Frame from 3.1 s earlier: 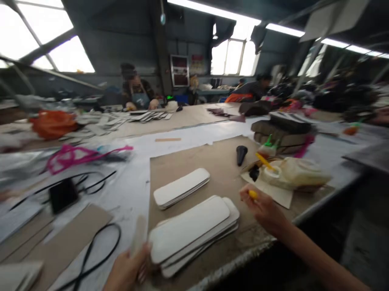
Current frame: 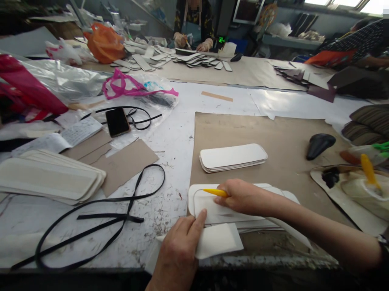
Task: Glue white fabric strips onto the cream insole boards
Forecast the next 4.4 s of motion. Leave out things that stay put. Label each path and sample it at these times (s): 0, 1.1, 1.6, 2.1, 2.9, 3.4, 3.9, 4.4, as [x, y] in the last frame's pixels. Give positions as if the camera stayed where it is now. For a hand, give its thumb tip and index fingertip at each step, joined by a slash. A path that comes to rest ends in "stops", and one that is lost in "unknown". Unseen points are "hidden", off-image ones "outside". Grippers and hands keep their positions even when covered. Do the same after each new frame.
yellow-handled glue brush: [221, 193] [283, 194] [289, 190] [317, 188] [280, 143] [285, 214] [316, 204] [310, 226]
bunch of white fabric strips: [204, 242] hidden hidden hidden [188, 217] [201, 240] [202, 245] [196, 212]
white fabric strip: [246, 209] [231, 204] [231, 204] [244, 205] [230, 158] stops
cream insole board: [237, 204] [237, 204] [237, 204] [247, 207] [230, 159] stops
right hand: [216, 200]/[223, 206] [280, 195]/[282, 196] [285, 190]/[288, 192] [295, 190]/[306, 192] [272, 144]/[276, 149] [283, 198]/[258, 211] [304, 191]/[297, 200] [291, 213]/[286, 216]

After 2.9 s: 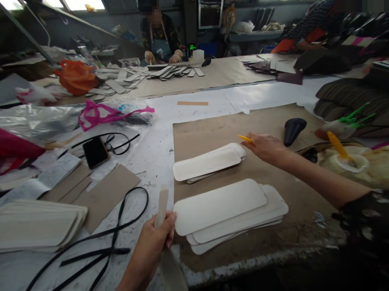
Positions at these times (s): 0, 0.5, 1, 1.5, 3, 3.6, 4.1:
yellow-handled glue brush: [248, 140] [240, 219] [278, 197] [271, 224] [217, 248] [235, 250] [265, 221]
bunch of white fabric strips: [165, 238] [180, 260] [182, 265] [174, 231] outside [195, 274] [211, 290]
white fabric strip: hidden hidden hidden hidden hidden [204, 238] [233, 215]
left hand: [178, 212]/[174, 226] [189, 231]/[189, 244] [192, 234]/[191, 247] [192, 234]/[190, 247] [195, 275]/[201, 255] [210, 261]/[204, 245] outside/[220, 290]
right hand: [242, 143]/[246, 146] [231, 206]/[222, 219] [265, 187]/[265, 195] [253, 214]/[252, 217] [189, 258]/[204, 268] [208, 245]/[220, 260] [229, 218]/[247, 228]

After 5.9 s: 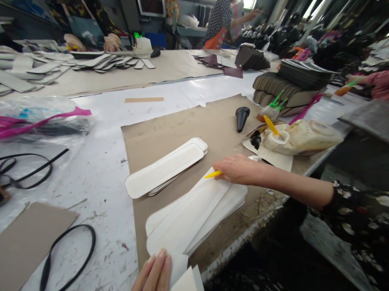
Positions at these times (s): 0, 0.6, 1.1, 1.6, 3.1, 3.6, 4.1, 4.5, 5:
yellow-handled glue brush: [219, 173] [227, 157] [230, 156] [245, 171] [264, 192] [269, 190] [264, 185] [270, 199] [257, 172]
bunch of white fabric strips: hidden hidden outside outside outside outside outside outside [127, 262]
white fabric strip: [187, 218] [194, 209] [199, 201] [202, 212] [211, 237] [205, 242] [205, 232] [221, 228] [200, 208]
cream insole board: [187, 215] [187, 215] [198, 206] [202, 216] [212, 243] [207, 249] [206, 236] [222, 231] [200, 209]
right hand: [217, 176]/[219, 175] [220, 162]/[224, 161] [218, 164]/[227, 167] [224, 179]/[234, 181] [245, 190]/[251, 200] [250, 192]/[259, 202] [248, 187]/[252, 198] [250, 198]/[242, 198] [249, 172]/[256, 180]

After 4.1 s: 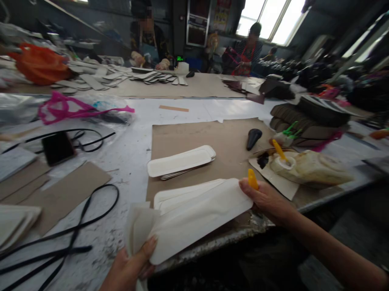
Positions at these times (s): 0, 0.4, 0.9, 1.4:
yellow-handled glue brush: [253, 186] [256, 197] [254, 181] [237, 194]
bunch of white fabric strips: [140, 236] [137, 262] [143, 211] [190, 223]
white fabric strip: [199, 217] [213, 216] [200, 200] [200, 200]
cream insole board: [199, 219] [213, 218] [199, 201] [199, 201]
left hand: [163, 234]/[156, 249] [155, 235]/[150, 247] [161, 203]/[155, 205] [171, 220]/[180, 203]
right hand: [239, 183]/[243, 196] [239, 192]/[234, 195] [247, 179]/[252, 189] [240, 188]/[239, 191]

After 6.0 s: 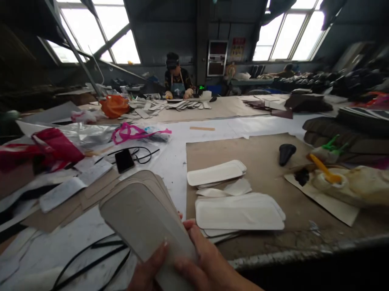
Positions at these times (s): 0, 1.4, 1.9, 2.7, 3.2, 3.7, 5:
white fabric strip: [239, 213] [246, 218] hidden hidden hidden hidden hidden
cream insole board: [239, 215] [247, 220] hidden hidden hidden hidden hidden
stack of cream insole boards: [152, 230] hidden hidden [200, 255] [171, 248] [181, 244] [187, 247]
stack of cream insole boards: [238, 223] [250, 224] [247, 224] [230, 224] [199, 245] [207, 248] [221, 239]
right hand: [179, 263]/[176, 226] [254, 240]/[241, 202] [254, 239]/[250, 218] [231, 228]/[226, 211] [199, 237]/[200, 207] [201, 246]/[201, 211] [213, 215]/[203, 209]

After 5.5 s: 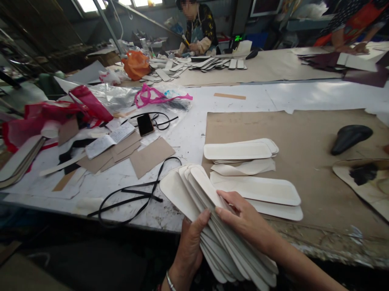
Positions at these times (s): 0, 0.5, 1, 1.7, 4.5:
stack of cream insole boards: [225, 225] [230, 224] [230, 223] [228, 222] [172, 185]
right hand: [218, 209]/[214, 193] [230, 192]/[219, 200] [221, 215]/[217, 190] [230, 205]/[218, 189] [198, 196]/[202, 168]

